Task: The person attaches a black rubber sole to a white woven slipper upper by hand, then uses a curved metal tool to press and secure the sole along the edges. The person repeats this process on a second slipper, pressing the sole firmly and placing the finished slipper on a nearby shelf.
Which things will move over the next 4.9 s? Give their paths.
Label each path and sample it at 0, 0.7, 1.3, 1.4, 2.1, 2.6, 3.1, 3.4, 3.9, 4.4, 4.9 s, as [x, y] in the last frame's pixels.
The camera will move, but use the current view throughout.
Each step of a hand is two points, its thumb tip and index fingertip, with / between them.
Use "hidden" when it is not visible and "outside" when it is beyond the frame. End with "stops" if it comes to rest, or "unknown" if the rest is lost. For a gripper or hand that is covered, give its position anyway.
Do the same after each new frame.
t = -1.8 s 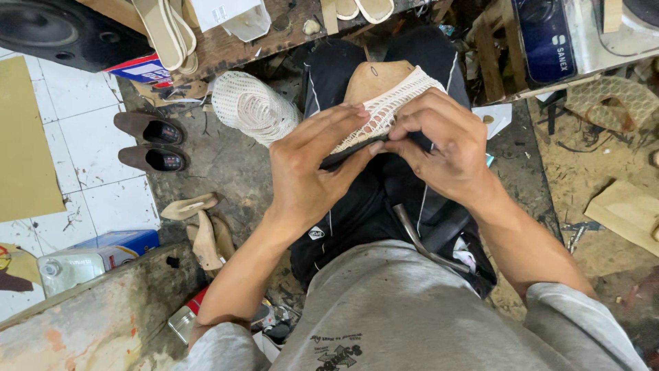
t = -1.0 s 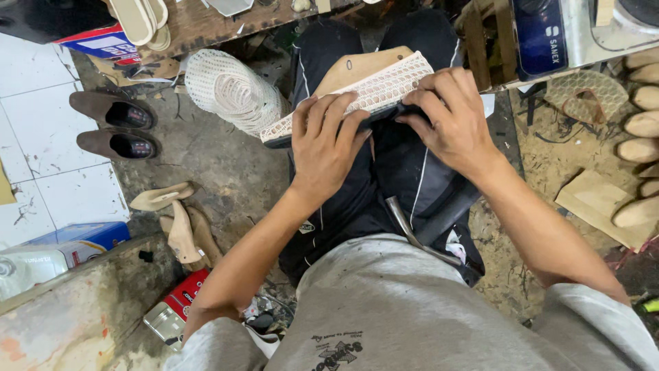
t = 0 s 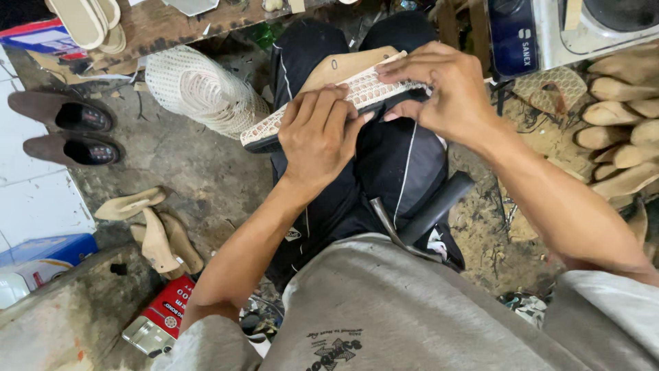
white woven slipper with black sole on wooden last: [332, 95] [341, 102] [350, 101] [352, 97] [356, 94] [351, 100] [353, 96] [349, 98] [344, 105] [345, 105] [342, 101]
left hand: [365, 118]/[349, 115] [357, 133]/[345, 122] [335, 127]/[323, 131] [332, 124]/[321, 126] [314, 129]/[304, 120] [314, 132]/[306, 134] [316, 128]/[309, 127] [313, 130]/[312, 127] [324, 139]/[316, 110] [316, 133]/[314, 107] [305, 126]/[310, 103]
right hand: [388, 123]/[383, 78] [372, 131]/[370, 103] [354, 133]/[367, 123] [352, 129]/[365, 113] [350, 135]/[346, 121] [338, 145]/[349, 135] [338, 136]/[343, 129] [334, 134]/[344, 125] [338, 137]/[335, 105] [332, 130]/[338, 108] [345, 129]/[338, 90]

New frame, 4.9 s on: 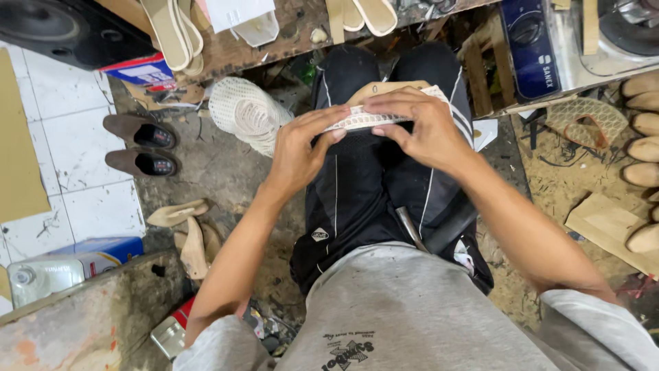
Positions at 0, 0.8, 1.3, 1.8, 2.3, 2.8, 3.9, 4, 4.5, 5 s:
white woven slipper with black sole on wooden last: [371, 111] [356, 132] [353, 138] [351, 151] [381, 186] [381, 187] [383, 174] [384, 173] [382, 166] [383, 165]
curved metal cobbler's hammer with black handle: [418, 237] [418, 237] [418, 237] [466, 243] [508, 216] [466, 195] [457, 168] [467, 173] [460, 152] [449, 123]
left hand: [338, 133]/[343, 112] [285, 83]/[348, 47] [294, 86]/[350, 75] [301, 90]/[352, 83] [391, 147]/[382, 115] [389, 115]/[416, 125] [381, 100]/[412, 131] [385, 100]/[414, 132] stops
right hand: [373, 137]/[368, 102] [378, 204]/[382, 160] [423, 231]/[414, 209] [471, 258]/[459, 236] [470, 203]/[469, 186] [449, 189]/[438, 179] [450, 166]/[439, 165] [445, 167]/[436, 167] [446, 155]/[439, 151] [431, 127]/[427, 121]

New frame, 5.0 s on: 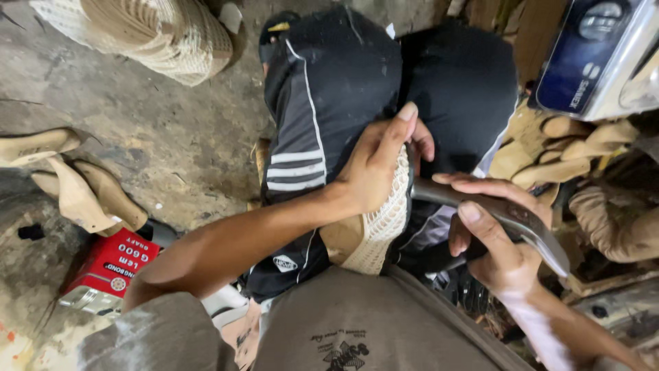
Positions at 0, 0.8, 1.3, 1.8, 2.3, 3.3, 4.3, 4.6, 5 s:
white woven slipper with black sole on wooden last: [379, 208] [371, 211] [498, 329] [472, 356] [463, 339] [447, 322] [401, 202] [399, 189] [397, 177]
curved metal cobbler's hammer with black handle: [492, 211] [527, 200] [543, 337] outside outside outside [483, 320] [487, 323] [483, 302]
left hand: [404, 110]/[426, 158] [406, 84]/[436, 130] outside/[646, 284] outside/[538, 328] outside/[519, 327] [511, 369]/[501, 328] [411, 229]/[398, 187] [410, 225]/[384, 178] [409, 220]/[375, 170]
right hand: [464, 202]/[460, 181] [471, 190]/[464, 164] [533, 319]/[545, 287] [496, 355]/[507, 343] [491, 342]/[495, 323] [504, 361]/[508, 341] [470, 314]/[463, 289] [460, 305]/[457, 285] [463, 294]/[457, 273]

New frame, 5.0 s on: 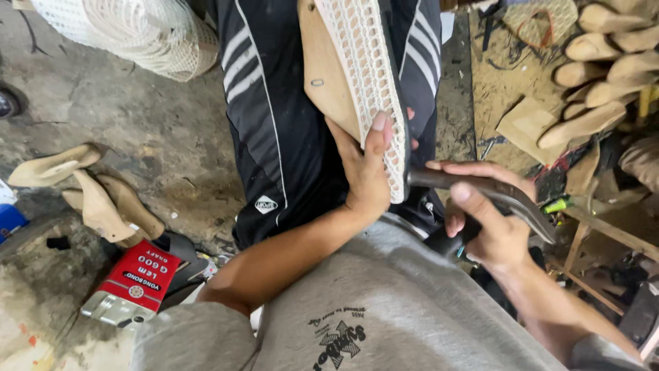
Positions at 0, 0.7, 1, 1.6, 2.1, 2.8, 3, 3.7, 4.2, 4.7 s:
white woven slipper with black sole on wooden last: [360, 82] [353, 77] [352, 74] [353, 77] [345, 72] [336, 83] [337, 84] [336, 81] [337, 127] [335, 122]
curved metal cobbler's hammer with black handle: [484, 194] [479, 180] [478, 163] [475, 122] [471, 92] [440, 121] [440, 116] [452, 58] [444, 111] [447, 115]
left hand: [379, 119]/[343, 91] [379, 132]/[331, 97] [377, 133]/[329, 96] [377, 139]/[326, 100] [364, 118]/[341, 84] [353, 129]/[338, 100] [355, 130]/[339, 103] [354, 127]/[343, 101] [341, 53]/[330, 32] [345, 50]/[350, 34]
right hand: [459, 193]/[449, 175] [436, 167]/[435, 152] [435, 153]/[433, 136] [437, 115]/[431, 104] [420, 96]/[414, 82] [409, 112]/[403, 102] [408, 102]/[405, 92] [421, 57]/[411, 43] [432, 108]/[414, 95] [410, 110]/[404, 94]

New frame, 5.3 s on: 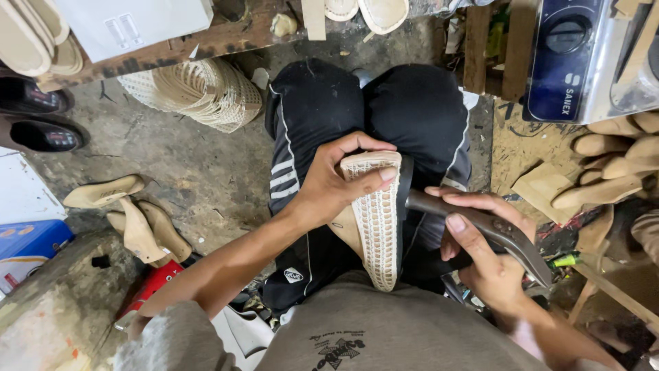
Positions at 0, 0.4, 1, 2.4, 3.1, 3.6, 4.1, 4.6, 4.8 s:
white woven slipper with black sole on wooden last: [373, 216] [374, 217] [375, 218] [422, 309] [415, 300] [404, 304] [399, 303] [372, 204] [373, 179]
curved metal cobbler's hammer with black handle: [484, 225] [512, 220] [503, 211] [548, 325] [563, 335] [506, 309] [531, 284] [477, 281] [471, 273]
left hand: [390, 176]/[393, 154] [392, 183]/[394, 161] [385, 174]/[391, 158] [431, 307]/[428, 309] [426, 327]/[430, 331] [418, 328]/[422, 334] [418, 331]/[423, 335] [368, 229]/[375, 208] [373, 210]/[371, 190]
right hand: [454, 219]/[448, 199] [452, 217]/[448, 194] [453, 209]/[454, 185] [496, 308]/[500, 294] [503, 327]/[501, 311] [505, 318]/[486, 285] [488, 291]/[476, 277] [459, 280]/[445, 262] [446, 267]/[438, 251]

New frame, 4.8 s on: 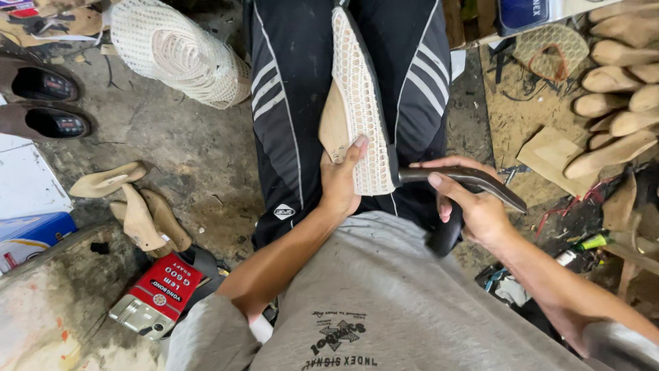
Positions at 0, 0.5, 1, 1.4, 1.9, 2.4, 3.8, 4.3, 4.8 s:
white woven slipper with black sole on wooden last: [357, 111] [357, 108] [359, 114] [356, 113] [356, 111] [360, 114] [361, 132] [355, 127] [344, 124]
curved metal cobbler's hammer with black handle: [463, 179] [456, 164] [452, 115] [442, 127] [442, 100] [440, 87] [443, 54] [429, 13] [498, 48]
left hand: [360, 143]/[357, 128] [364, 145]/[358, 133] [369, 151]/[364, 141] [364, 147]/[359, 134] [365, 147]/[360, 131] [365, 147]/[359, 132] [367, 167]/[361, 152] [360, 159]/[355, 145] [349, 153]/[345, 140]
right hand: [437, 176]/[428, 165] [426, 159]/[421, 152] [406, 138]/[404, 130] [416, 121]/[410, 119] [413, 94]/[408, 93] [407, 80]/[405, 76] [393, 64]/[391, 50] [381, 31]/[381, 23] [440, 30]/[445, 10]

